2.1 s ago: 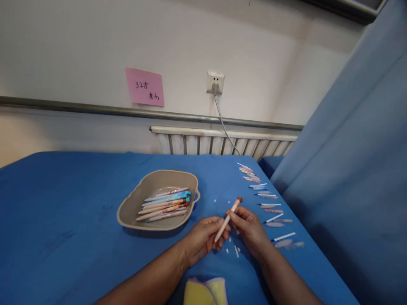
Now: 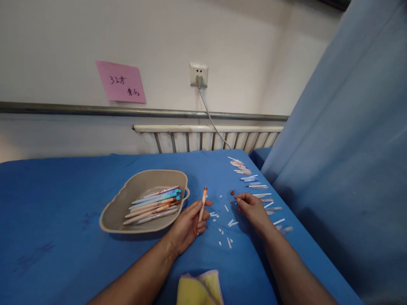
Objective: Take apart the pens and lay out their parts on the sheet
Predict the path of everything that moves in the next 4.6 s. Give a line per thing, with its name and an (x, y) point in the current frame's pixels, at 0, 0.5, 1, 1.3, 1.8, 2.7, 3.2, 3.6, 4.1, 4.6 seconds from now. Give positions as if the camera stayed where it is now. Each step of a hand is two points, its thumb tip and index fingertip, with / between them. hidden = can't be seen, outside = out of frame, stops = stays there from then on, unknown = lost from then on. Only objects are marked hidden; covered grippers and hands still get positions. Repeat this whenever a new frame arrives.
peach pen barrel with white refill: (202, 212) (200, 224) (204, 225) (207, 227) (209, 224) (208, 226) (213, 223) (212, 229) (216, 224) (212, 238)
peach and orange pen upper section: (205, 195) (212, 201) (216, 206) (219, 211) (219, 212) (219, 212) (221, 211) (224, 211) (227, 209) (226, 214)
left hand: (204, 202)/(211, 204) (210, 208)/(211, 211) (215, 211)/(217, 213) (218, 215)/(220, 219) (217, 216)/(219, 219) (217, 215)/(218, 220) (223, 222)/(216, 219) (218, 213)/(220, 225) (221, 218)/(220, 225) (220, 220)/(224, 231)
right hand: (236, 198)/(235, 199) (238, 195)/(237, 197) (239, 194)/(237, 193) (230, 200)/(228, 196) (226, 205)/(223, 200) (231, 198)/(230, 200) (217, 210)/(222, 215) (219, 212)/(222, 215) (221, 213)/(224, 216) (220, 215)/(223, 219)

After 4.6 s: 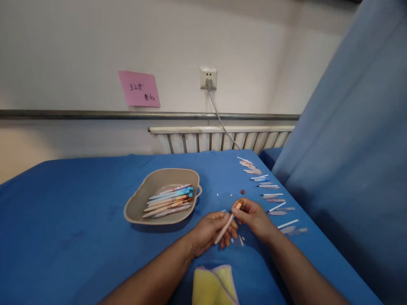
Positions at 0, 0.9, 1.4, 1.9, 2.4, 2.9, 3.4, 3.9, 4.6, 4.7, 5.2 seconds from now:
peach pen barrel with white refill: (224, 230) (222, 233) (223, 226) (224, 225) (225, 226) (225, 224) (226, 218) (223, 221) (222, 223) (225, 221) (226, 228)
peach and orange pen upper section: (237, 208) (233, 210) (237, 204) (239, 203) (238, 203) (235, 206) (238, 208) (239, 215) (239, 206) (239, 205) (248, 200)
left hand: (231, 214)/(236, 225) (233, 221)/(229, 222) (232, 215)/(232, 222) (231, 212)/(234, 222) (233, 216)/(232, 221) (234, 217)/(230, 222) (232, 214)/(232, 224) (231, 223)/(231, 224) (231, 212)/(231, 219) (233, 216)/(229, 220) (232, 216)/(235, 227)
right hand: (232, 209)/(234, 213) (229, 211)/(231, 217) (231, 206)/(234, 211) (233, 205)/(236, 210) (232, 206)/(234, 211) (230, 207)/(233, 212) (233, 209)/(233, 212) (229, 217)/(233, 217) (232, 209)/(233, 211) (232, 209)/(234, 211) (238, 203)/(239, 205)

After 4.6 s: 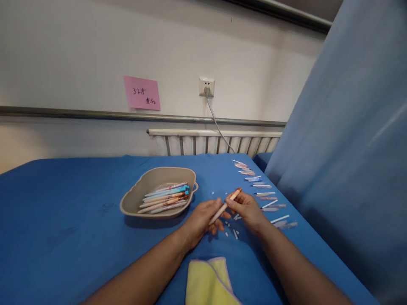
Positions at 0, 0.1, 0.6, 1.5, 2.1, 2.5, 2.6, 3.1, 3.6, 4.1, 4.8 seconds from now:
peach pen barrel with white refill: (218, 214) (220, 212) (221, 219) (217, 203) (220, 203) (221, 206) stops
peach and orange pen upper section: (233, 197) (233, 196) (241, 191) (240, 225) (231, 223) stops
left hand: (225, 203)/(226, 212) (227, 207)/(224, 213) (227, 208)/(230, 220) (220, 202)/(222, 203) (223, 204)/(224, 205) (225, 206)/(226, 207) (225, 206)/(226, 206) (226, 206)/(226, 207) (228, 208)/(231, 211) (228, 208)/(231, 209) (227, 207)/(229, 207)
right hand: (227, 200)/(228, 204) (226, 200)/(228, 204) (232, 195)/(233, 199) (244, 242)/(251, 239) (242, 218)/(243, 217) (242, 220)/(242, 216) (242, 220)/(242, 218) (246, 215)/(243, 213) (237, 194)/(239, 194) (236, 194)/(238, 194) (234, 197)/(236, 196)

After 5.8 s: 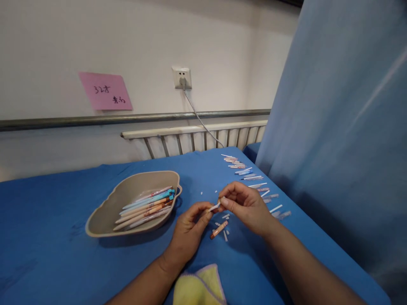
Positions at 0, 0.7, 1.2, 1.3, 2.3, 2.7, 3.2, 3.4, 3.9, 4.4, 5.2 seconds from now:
peach pen barrel with white refill: (209, 211) (201, 203) (199, 203) (200, 203) (206, 209) (204, 207) (202, 207) (205, 210) (208, 213) (208, 215) (196, 204)
left hand: (213, 214)/(216, 210) (206, 203)/(207, 204) (204, 202)/(206, 204) (204, 202)/(206, 203) (211, 210)/(213, 205) (208, 206)/(212, 203) (207, 206)/(210, 208) (210, 209)/(212, 209) (212, 212)/(215, 215) (211, 214)/(216, 216) (201, 202)/(202, 206)
right hand: (221, 201)/(221, 198) (234, 209)/(230, 208) (233, 214)/(232, 214) (233, 222)/(234, 222) (224, 238)/(220, 236) (220, 238)/(217, 235) (220, 221)/(218, 223) (218, 206)/(218, 209) (219, 204)/(217, 209) (218, 205)/(218, 212) (225, 220)/(229, 225)

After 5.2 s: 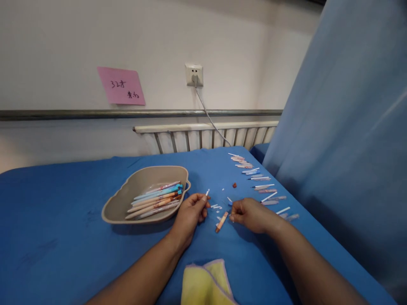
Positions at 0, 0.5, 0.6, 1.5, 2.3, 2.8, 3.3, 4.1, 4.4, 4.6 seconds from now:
peach pen barrel with white refill: (205, 198) (206, 200) (209, 201) (215, 206) stops
tiny white pen part: (223, 189) (223, 189) (223, 189) (223, 196) (223, 199) (223, 200) (223, 201) (224, 201) hidden hidden
left hand: (210, 197)/(210, 201) (212, 198)/(212, 202) (214, 199)/(214, 203) (220, 207)/(223, 207) (219, 207)/(222, 208) (219, 208)/(223, 208) (219, 208)/(224, 210) (220, 208)/(223, 209) (220, 206)/(222, 208) (223, 205)/(223, 209)
right hand: (232, 216)/(236, 222) (230, 195)/(228, 192) (227, 192)/(224, 188) (226, 196)/(223, 197) (227, 201)/(220, 200) (227, 202)/(221, 201) (228, 203)/(221, 203) (225, 201)/(226, 201) (225, 199)/(223, 197) (227, 197)/(227, 197)

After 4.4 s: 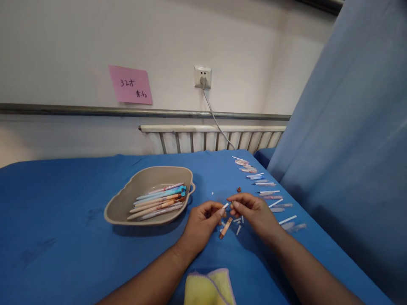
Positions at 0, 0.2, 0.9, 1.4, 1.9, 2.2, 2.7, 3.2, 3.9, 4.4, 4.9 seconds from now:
peach pen barrel with white refill: (221, 211) (222, 211) (224, 212) (227, 219) (217, 208) (216, 209) (212, 217) (221, 214) stops
peach and orange pen upper section: (226, 228) (226, 228) (226, 228) (226, 228) (226, 228) (226, 228) (226, 230) (238, 206) (236, 208) (237, 210) (240, 211)
left hand: (227, 210)/(228, 212) (230, 209)/(230, 213) (232, 211)/(232, 216) (233, 216)/(232, 228) (223, 205)/(222, 211) (223, 204)/(222, 209) (223, 204)/(222, 208) (228, 213)/(226, 219) (227, 218)/(230, 217) (226, 221)/(227, 219) (229, 219)/(233, 219)
right hand: (232, 203)/(230, 201) (235, 202)/(233, 201) (232, 204)/(230, 205) (233, 210)/(231, 215) (238, 222)/(243, 225) (239, 212)/(243, 218) (232, 232)/(230, 229) (241, 204)/(238, 205) (238, 208)/(236, 210) (238, 210)/(237, 212) (236, 215)/(235, 215)

